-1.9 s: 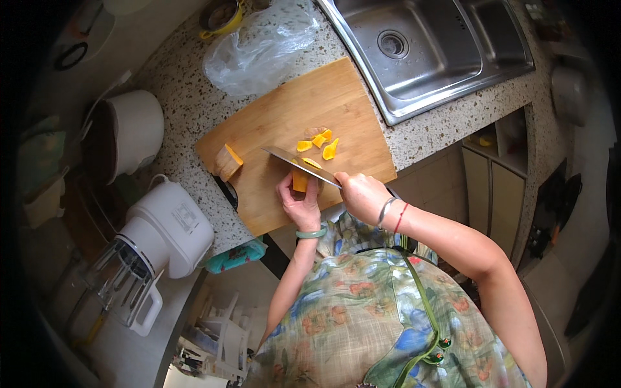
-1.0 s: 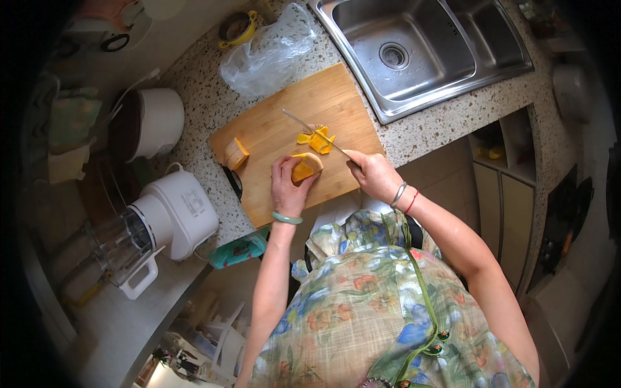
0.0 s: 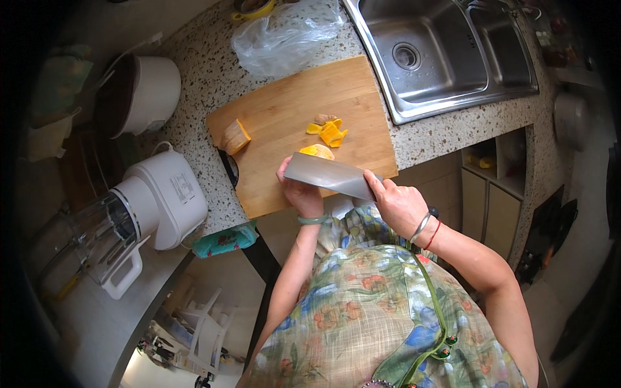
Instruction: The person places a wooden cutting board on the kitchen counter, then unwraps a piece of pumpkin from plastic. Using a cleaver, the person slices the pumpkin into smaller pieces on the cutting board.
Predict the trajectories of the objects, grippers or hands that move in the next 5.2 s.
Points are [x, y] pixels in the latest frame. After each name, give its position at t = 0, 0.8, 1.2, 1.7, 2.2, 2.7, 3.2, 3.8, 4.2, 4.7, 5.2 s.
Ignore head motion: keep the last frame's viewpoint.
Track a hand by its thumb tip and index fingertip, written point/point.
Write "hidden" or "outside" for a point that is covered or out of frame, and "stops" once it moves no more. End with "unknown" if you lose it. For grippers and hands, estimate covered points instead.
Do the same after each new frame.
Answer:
steel cleaver: [331, 176] [329, 178] [312, 168] [327, 137] [329, 169] [326, 168] [319, 164] [303, 151] [299, 148] [294, 139] [306, 123]
left hand: [308, 167]/[298, 160] [304, 170]/[298, 161] [306, 168]/[296, 165] [318, 163]/[309, 160] [318, 171]/[317, 164] [318, 174]/[318, 166] [320, 176]/[321, 170] [325, 172]/[325, 168] [327, 170]/[325, 166] [321, 163]/[319, 161] [323, 161]/[319, 159]
right hand: [379, 197]/[370, 171] [378, 201]/[369, 173] [357, 187]/[350, 161] [366, 166]/[358, 150] [371, 194]/[365, 175] [373, 188]/[370, 176] [366, 184]/[365, 176] [349, 174]/[347, 164] [339, 167]/[338, 158] [331, 155]/[337, 156] [331, 141]/[342, 144]

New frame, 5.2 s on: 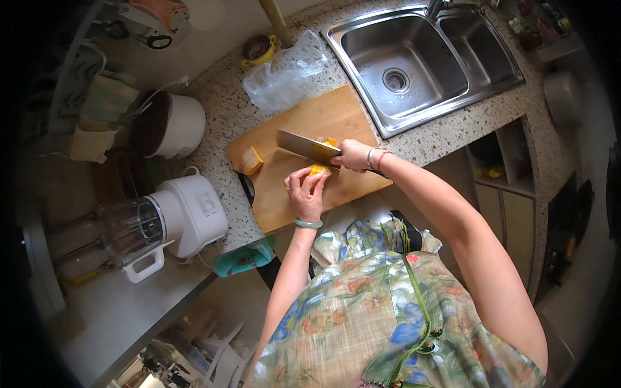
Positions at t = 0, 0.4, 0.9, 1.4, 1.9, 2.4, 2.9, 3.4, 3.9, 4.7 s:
steel cleaver: [310, 148] [321, 149] [326, 182] [328, 187] [322, 186] [307, 160] [332, 154] [330, 161] [352, 148] [331, 184]
curved orange pumpkin chunk: [316, 174] [316, 175] [318, 166] [317, 168] [317, 168] [309, 176] [313, 172] [303, 181] [313, 173] [317, 171]
left hand: [325, 178]/[320, 175] [319, 180]/[313, 170] [316, 181]/[307, 173] [317, 182]/[310, 176] [317, 182]/[311, 174] [318, 181]/[313, 178] [315, 180]/[309, 175] [357, 174]/[352, 156] [313, 171]/[309, 162] [317, 189]/[316, 180]
right hand: [332, 161]/[343, 164] [351, 169]/[347, 161] [368, 199]/[360, 178] [369, 205]/[359, 182] [361, 209]/[355, 184] [343, 183]/[341, 169] [363, 182]/[357, 164] [368, 171]/[361, 151] [380, 180]/[376, 163] [372, 198]/[369, 186]

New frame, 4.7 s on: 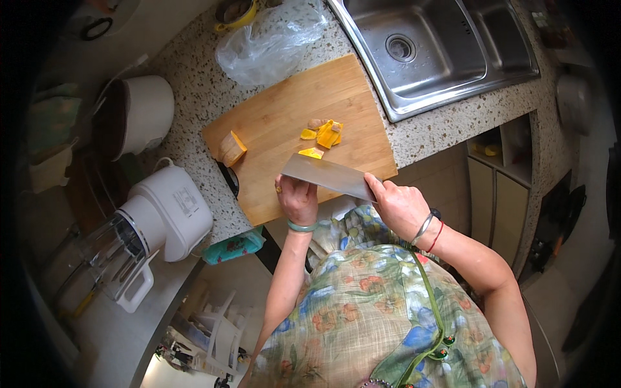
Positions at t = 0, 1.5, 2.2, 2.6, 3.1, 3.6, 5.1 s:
steel cleaver: [330, 177] [327, 133] [339, 146] [332, 176] [330, 178] [319, 165] [319, 128]
right hand: [376, 194]/[373, 180] [366, 164]/[365, 158] [373, 178]/[370, 165] [372, 206]/[368, 184] [370, 212]/[366, 190] [359, 196]/[358, 184] [348, 155]/[346, 153]

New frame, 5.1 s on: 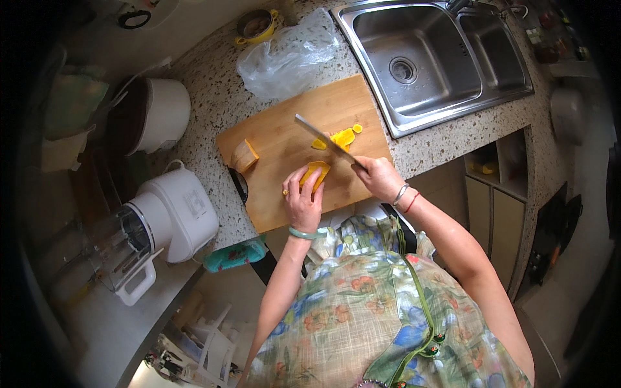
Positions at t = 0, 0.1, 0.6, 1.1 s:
steel cleaver: [328, 142] [336, 134] [329, 183] [330, 190]
left hand: [321, 184]/[320, 171] [320, 186]/[318, 174] [317, 187]/[307, 174] [315, 187]/[304, 176]
right hand: [354, 168]/[352, 166] [360, 166]/[358, 163] [368, 205]/[362, 183] [373, 206]/[366, 183]

